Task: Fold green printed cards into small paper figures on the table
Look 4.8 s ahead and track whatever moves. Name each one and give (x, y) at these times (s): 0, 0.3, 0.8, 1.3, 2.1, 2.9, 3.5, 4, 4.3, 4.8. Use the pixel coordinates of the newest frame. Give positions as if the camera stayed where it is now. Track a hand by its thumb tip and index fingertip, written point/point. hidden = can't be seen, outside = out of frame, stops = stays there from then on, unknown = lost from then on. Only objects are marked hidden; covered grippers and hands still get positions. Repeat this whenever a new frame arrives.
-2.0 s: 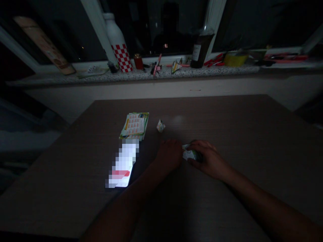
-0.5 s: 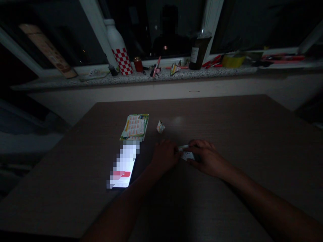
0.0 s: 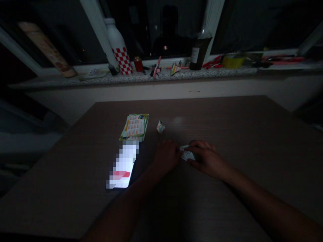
left hand: (182, 151)/(178, 151) (183, 150)/(179, 151) (184, 149)/(179, 151) (184, 149)/(179, 151) (185, 155)/(179, 151) (173, 150)/(175, 151) (177, 150)/(177, 152) (178, 151)/(177, 154) (181, 153)/(177, 155) (187, 158)/(179, 156)
right hand: (191, 160)/(185, 150) (191, 160)/(185, 150) (191, 160)/(185, 150) (191, 160)/(184, 151) (190, 161)/(184, 152) (191, 161)/(184, 152) (190, 159)/(185, 150) (190, 160)/(185, 150) (190, 160)/(185, 150) (198, 158)/(186, 151)

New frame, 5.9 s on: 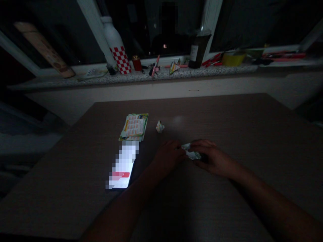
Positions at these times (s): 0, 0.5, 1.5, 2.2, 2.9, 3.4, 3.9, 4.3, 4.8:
green and white printed card: (191, 152) (191, 153) hidden (194, 154) (191, 159) (190, 166) (189, 153) (190, 149) (190, 149)
left hand: (187, 157)/(185, 155) (188, 155)/(187, 155) (192, 160)/(189, 160) (176, 152)/(175, 152) (185, 151)/(181, 151) (187, 155)/(183, 155) (178, 145)/(183, 151) (188, 156)/(188, 149) (187, 153)/(188, 149)
right hand: (196, 161)/(188, 152) (197, 155)/(195, 155) (198, 161)/(197, 166) (207, 154)/(208, 157) (202, 154)/(199, 148) (199, 165)/(192, 162) (194, 157)/(192, 158) (194, 154)/(196, 157) (193, 153)/(195, 156)

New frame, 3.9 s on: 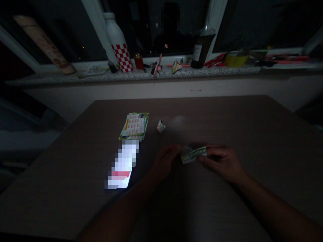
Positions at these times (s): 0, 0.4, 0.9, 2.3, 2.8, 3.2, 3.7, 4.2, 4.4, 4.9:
green and white printed card: (193, 155) (194, 151) (194, 150) (194, 150) (194, 150) (194, 153) (189, 146) (189, 146) (190, 148) (191, 150)
left hand: (182, 146)/(187, 152) (193, 157)/(192, 150) (191, 154)/(191, 150) (191, 153)/(191, 151) (191, 153)/(191, 151) (190, 158)/(189, 159) (189, 152)/(190, 149) (189, 152)/(190, 150) (189, 153)/(190, 153) (191, 155)/(192, 154)
right hand: (198, 159)/(197, 160) (198, 155)/(200, 159) (197, 154)/(199, 158) (198, 154)/(202, 160) (198, 153)/(201, 160) (197, 155)/(200, 157) (191, 158)/(190, 154) (193, 156)/(193, 155) (196, 153)/(196, 155) (199, 152)/(197, 153)

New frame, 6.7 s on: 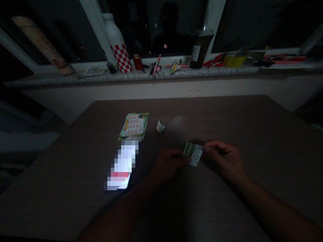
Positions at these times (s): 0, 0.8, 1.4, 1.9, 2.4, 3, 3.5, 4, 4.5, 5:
green and white printed card: (193, 154) (190, 150) (184, 148) (182, 147) (181, 148) (187, 149) (188, 156) (190, 156) (191, 157) (193, 158)
left hand: (192, 159)/(193, 157) (179, 152)/(185, 145) (188, 152)/(185, 146) (188, 154)/(179, 141) (192, 158)/(185, 146) (180, 149)/(174, 139) (187, 159)/(189, 147) (190, 161)/(191, 161) (193, 164)/(192, 164) (185, 157)/(185, 157)
right hand: (204, 147)/(203, 151) (200, 149)/(200, 148) (197, 152)/(195, 150) (196, 155)/(196, 158) (195, 158)/(195, 160) (199, 158)/(199, 161) (198, 159)/(200, 162) (197, 163)/(196, 165) (197, 166)/(196, 169) (201, 164)/(200, 167)

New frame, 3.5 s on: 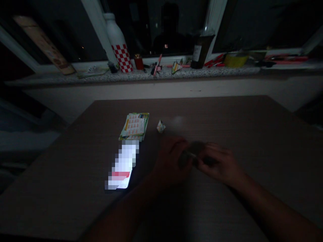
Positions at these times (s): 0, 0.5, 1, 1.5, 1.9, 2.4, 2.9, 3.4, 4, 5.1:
green and white printed card: (189, 156) (191, 157) (193, 158) (195, 159) (196, 154) (196, 158) (193, 157) (191, 156) (202, 159) (196, 147)
left hand: (189, 160)/(190, 147) (192, 162)/(192, 162) (194, 164)/(194, 165) (186, 157)/(187, 157) (172, 148)/(172, 148) (194, 161)/(193, 161) (196, 163)/(196, 163) (185, 152)/(184, 153) (194, 162)/(192, 163) (184, 150)/(184, 155)
right hand: (199, 159)/(201, 163) (198, 164)/(197, 166) (199, 166)/(197, 170) (202, 164)/(201, 168) (208, 160)/(208, 164) (204, 159)/(203, 158) (200, 160)/(203, 164) (203, 152)/(202, 152) (197, 162)/(199, 161) (207, 148)/(204, 145)

